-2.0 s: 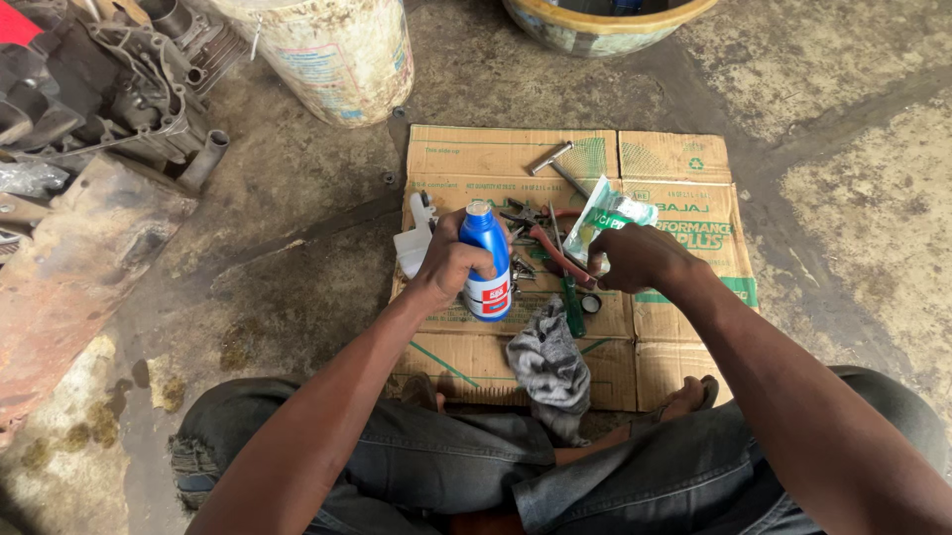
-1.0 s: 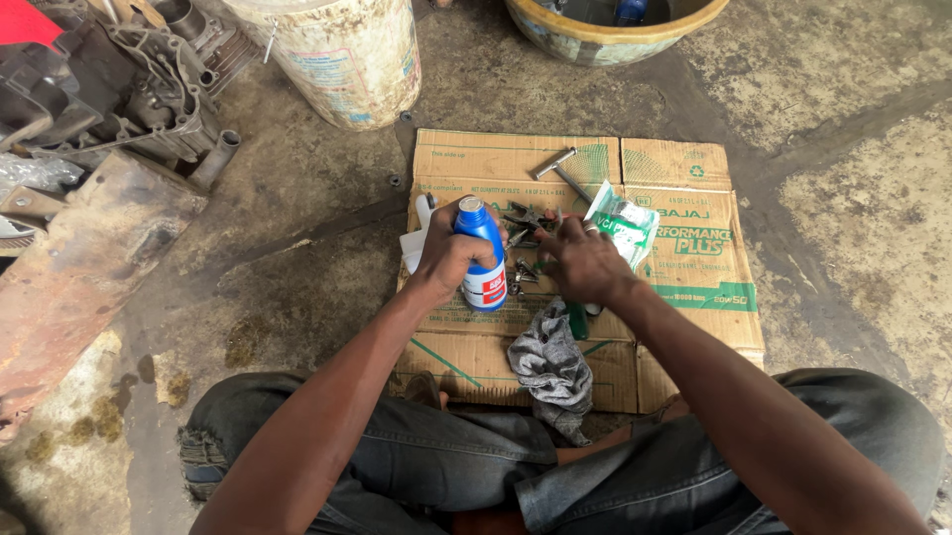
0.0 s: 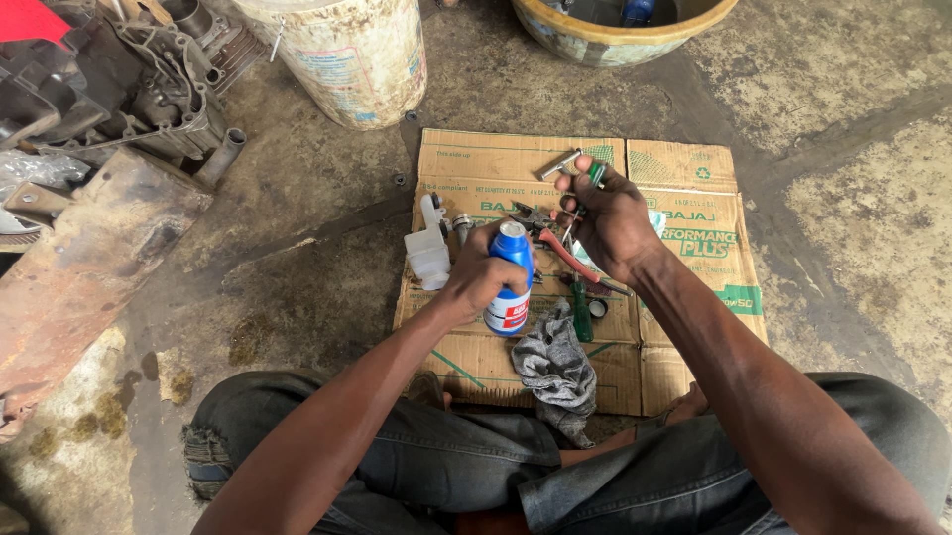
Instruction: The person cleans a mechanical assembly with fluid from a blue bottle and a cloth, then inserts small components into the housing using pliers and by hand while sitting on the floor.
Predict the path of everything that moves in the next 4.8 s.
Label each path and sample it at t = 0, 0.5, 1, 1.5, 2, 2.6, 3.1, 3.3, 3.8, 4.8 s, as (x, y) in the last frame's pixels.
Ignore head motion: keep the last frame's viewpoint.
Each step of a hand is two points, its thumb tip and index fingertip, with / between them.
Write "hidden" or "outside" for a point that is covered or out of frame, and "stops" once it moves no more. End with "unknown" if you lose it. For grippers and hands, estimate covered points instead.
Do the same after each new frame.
blue plastic bottle: (509, 279) (521, 301) (527, 307) (524, 293) (537, 281) (525, 280) (531, 282) (532, 283) (528, 286) (529, 296)
small green screwdriver: (592, 181) (572, 207) (553, 255) (545, 253) (586, 228) (556, 237) (557, 237) (557, 242) (557, 242) (615, 200)
small foil bottle seal: (512, 229) (542, 259) hidden hidden hidden hidden hidden hidden hidden (734, 82)
left hand: (518, 285)/(528, 257) (544, 307)/(545, 292) (541, 317)/(535, 309) (539, 300)/(528, 292) (550, 282)/(539, 259) (546, 277)/(521, 248) (553, 285)/(534, 255) (555, 285)/(537, 250) (552, 289)/(530, 244) (547, 323)/(540, 275)
right hand: (592, 177)/(583, 177) (599, 154)/(593, 193) (602, 174)/(598, 210) (596, 180)/(593, 215) (611, 189)/(597, 213) (541, 256)/(533, 241) (551, 259)/(541, 260) (550, 266)/(541, 265) (539, 250)/(533, 254) (600, 225)/(599, 189)

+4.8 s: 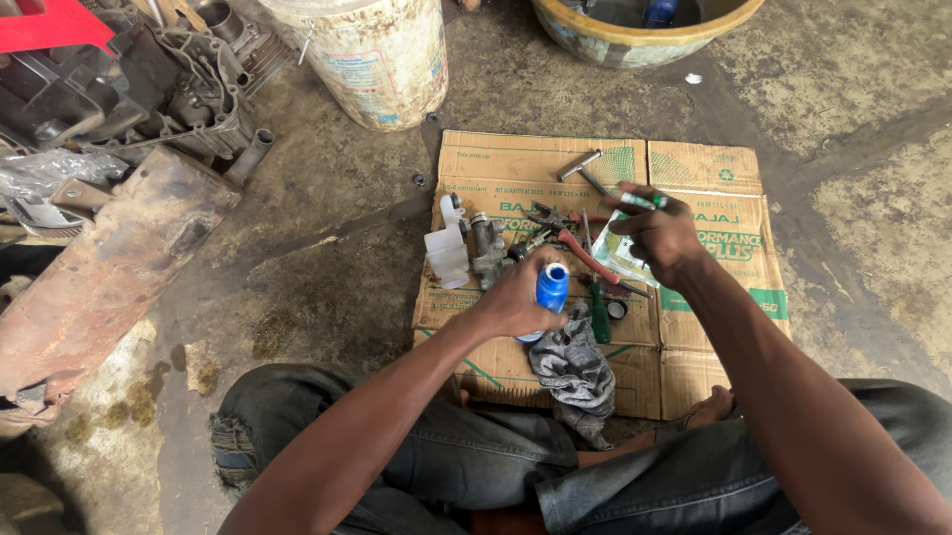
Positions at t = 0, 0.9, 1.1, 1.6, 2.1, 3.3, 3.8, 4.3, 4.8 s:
blue plastic bottle: (547, 296) (512, 231) (520, 235) (534, 237) (530, 235) (497, 234) stops
small green screwdriver: (637, 201) (608, 276) (607, 288) (609, 228) (594, 225) (584, 235) stops
black bottle cap: (616, 309) (616, 312) hidden hidden hidden (567, 254) stops
left hand: (565, 323)/(559, 275) (550, 255)/(510, 194) (554, 261)/(519, 201) (568, 274)/(548, 197) (541, 262)/(548, 191) (507, 261)/(542, 204) stops
right hand: (621, 226)/(620, 190) (621, 312)/(606, 294) (625, 322)/(607, 286) (586, 251)/(585, 229) (567, 248)/(570, 219) (560, 259)/(562, 227) (563, 261)/(561, 226) (558, 261)/(558, 232) (554, 258)/(556, 228)

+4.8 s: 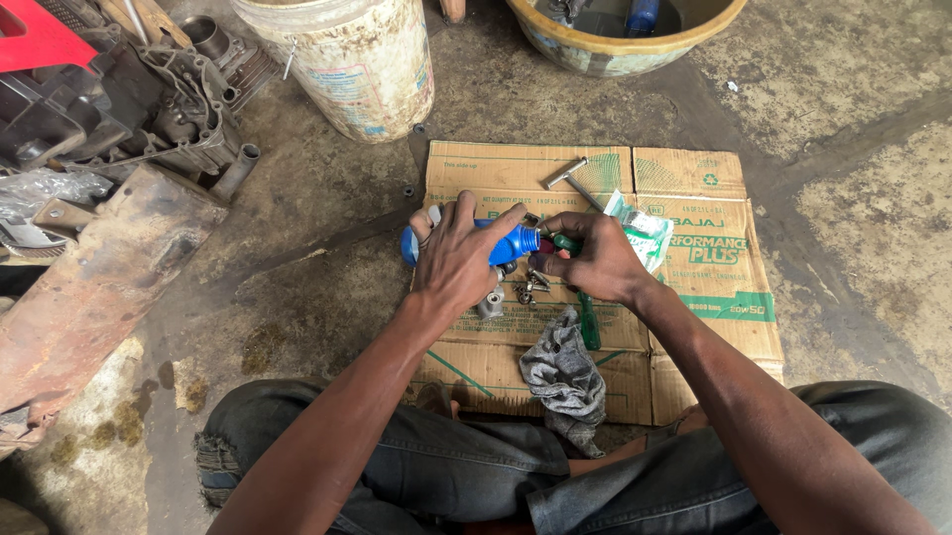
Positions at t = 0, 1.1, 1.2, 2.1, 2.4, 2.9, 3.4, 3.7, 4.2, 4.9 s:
blue plastic bottle: (479, 242) (369, 213) (373, 216) (382, 232) stops
small green screwdriver: (564, 242) (562, 267) (559, 268) (612, 227) (636, 221) (648, 202) (578, 222) hidden hidden hidden
black bottle cap: (546, 256) (554, 274) stops
green and white VCI pouch: (641, 233) (641, 233) (641, 233) (596, 247) (613, 244) (622, 233) (507, 284) (466, 233) stops
red-handled pliers: (545, 241) (545, 241) (545, 241) (545, 241) (545, 241) (545, 241) (545, 241) (561, 237) (561, 235) (631, 213)
large green screwdriver: (588, 321) (588, 321) (588, 321) (588, 321) (588, 321) (588, 321) (588, 321) (588, 321) (581, 313) (653, 291)
left hand: (483, 269)/(520, 211) (397, 214)/(366, 177) (399, 216)/(372, 180) (404, 228)/(363, 184) (389, 197)/(357, 166) (492, 241)/(482, 242) (519, 237)/(519, 253) (452, 197)/(467, 210) (446, 195)/(457, 205) (448, 197)/(464, 210)
right hand: (535, 265)/(537, 235) (555, 290)/(553, 261) (560, 288)/(557, 259) (594, 245)/(601, 222) (609, 238)/(650, 204) (631, 218)/(639, 200) (546, 259)/(553, 229) (566, 288)/(578, 249) (564, 275)/(582, 248) (657, 243)/(636, 218)

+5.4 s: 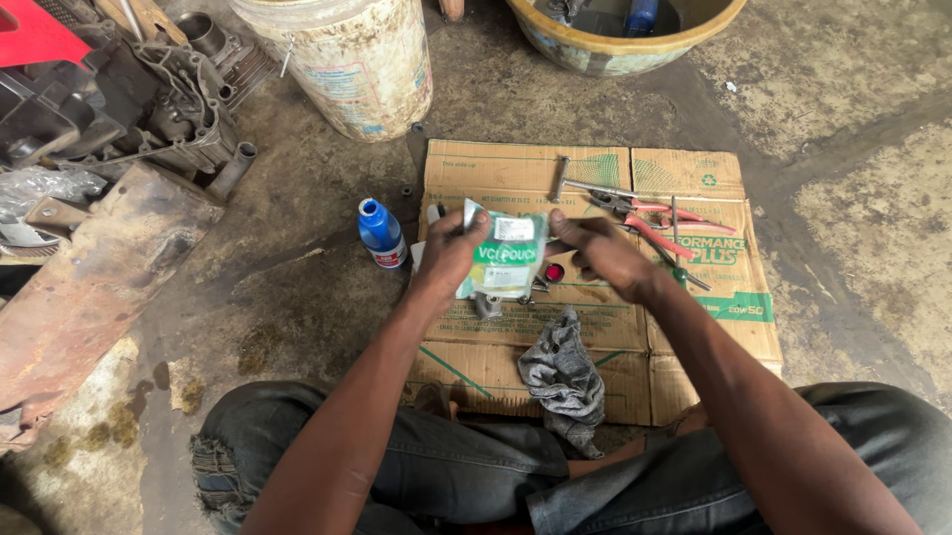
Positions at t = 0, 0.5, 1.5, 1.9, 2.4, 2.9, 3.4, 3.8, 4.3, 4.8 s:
small green screwdriver: hidden (595, 219) hidden hidden (587, 243) (560, 242) (567, 240) (553, 250) (533, 272) (542, 265)
green and white VCI pouch: (504, 253) (526, 255) (549, 305) (544, 302) (537, 286) (532, 280) (530, 282) (523, 294) (521, 308) (510, 273)
left hand: (484, 216)/(495, 221) (504, 224)/(514, 223) (539, 252)/(538, 251) (535, 250)/(536, 245) (526, 244)/(524, 243) (509, 233)/(506, 230) (503, 238)/(510, 242) (512, 248)/(510, 267) (503, 243)/(502, 253) (493, 227)/(493, 233)
right hand: (555, 221)/(553, 239) (556, 223)/(555, 226) (598, 194)/(600, 227) (581, 211)/(593, 238) (607, 191)/(617, 217) (537, 268)/(541, 239) (535, 259)/(538, 244) (533, 267)/(535, 255) (526, 285)/(513, 270) (524, 283)/(525, 268)

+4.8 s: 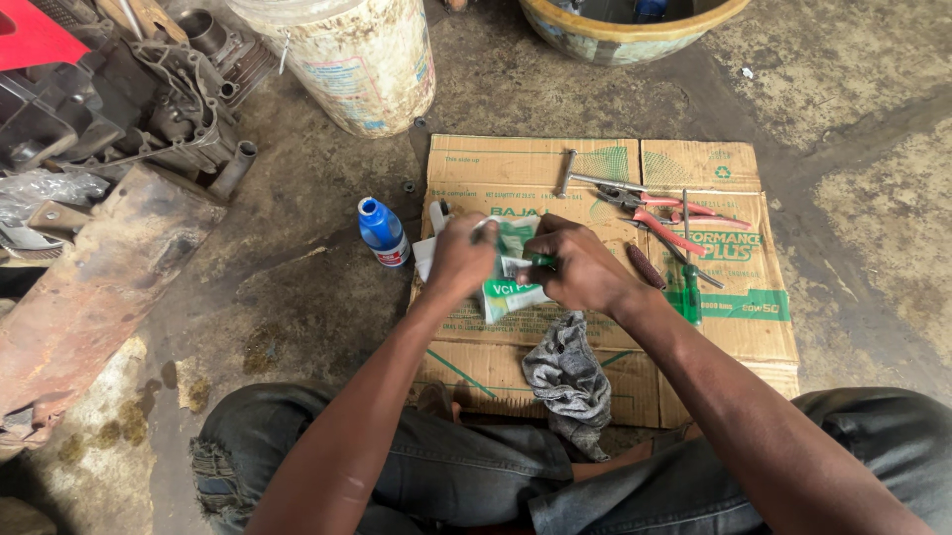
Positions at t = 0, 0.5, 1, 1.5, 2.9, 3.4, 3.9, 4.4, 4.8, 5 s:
small green screwdriver: (541, 263) (551, 262) (568, 258) (557, 255) hidden hidden (628, 321) stops
green and white VCI pouch: (510, 270) (513, 282) (509, 264) (480, 258) (558, 260) (550, 246) (521, 252) (500, 255) (509, 139) (524, 103)
left hand: (493, 224)/(493, 230) (510, 251)/(502, 239) (488, 224)/(477, 229) (497, 228)/(539, 252) (513, 219)/(527, 223) (491, 201)/(516, 204) (460, 207)/(492, 207) (479, 242)/(498, 247) (461, 210)/(452, 186) (486, 220)/(489, 205)
right hand: (524, 280)/(525, 265) (536, 280)/(524, 269) (541, 276)/(540, 264) (538, 262)/(518, 247) (592, 224)/(561, 231) (590, 229)/(557, 228) (599, 222)/(574, 219) (606, 217)/(581, 207) (599, 223)/(575, 215) (594, 221)/(569, 220)

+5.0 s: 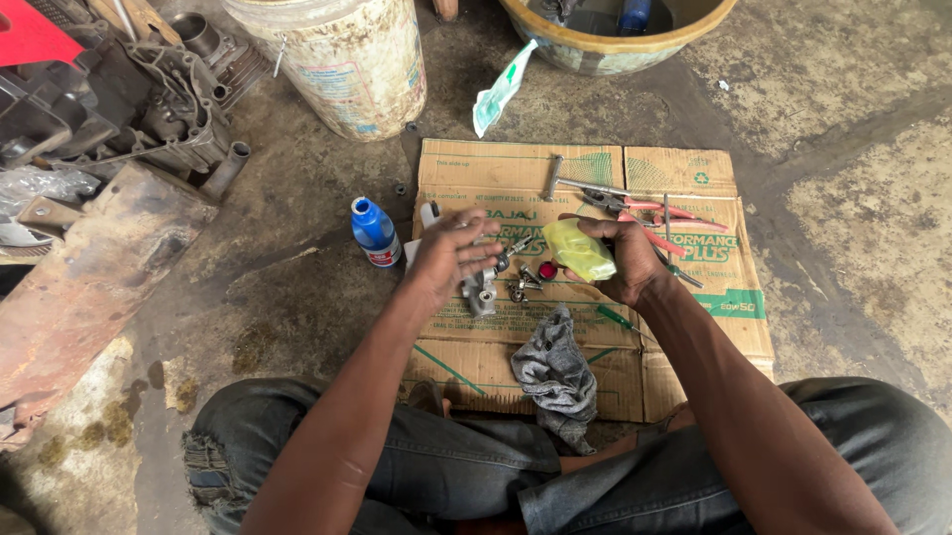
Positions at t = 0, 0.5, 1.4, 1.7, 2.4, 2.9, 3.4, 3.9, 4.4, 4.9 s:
yellow plastic bag: (579, 250) (520, 269) (498, 251) (499, 253) (496, 254) (494, 255) (503, 257) (515, 284) (521, 267) (546, 256)
black rubber boot: hidden (558, 265) hidden hidden (621, 273) (567, 326) (527, 80) stops
left hand: (480, 221)/(483, 207) (513, 230)/(527, 246) (469, 249)/(486, 226) (471, 251)/(485, 228) (467, 248)/(479, 226) (468, 256)/(479, 223) (478, 260)/(488, 224) (492, 288)/(507, 231) (478, 279)/(512, 228) (502, 228)/(510, 218)
right hand: (585, 222)/(560, 222) (544, 227)/(518, 228) (605, 266)/(599, 253) (606, 290)/(597, 263) (591, 258)/(604, 233) (575, 325)/(559, 317) (559, 242)/(560, 233) (517, 274)/(512, 253) (544, 247)/(541, 231) (587, 193)/(521, 235)

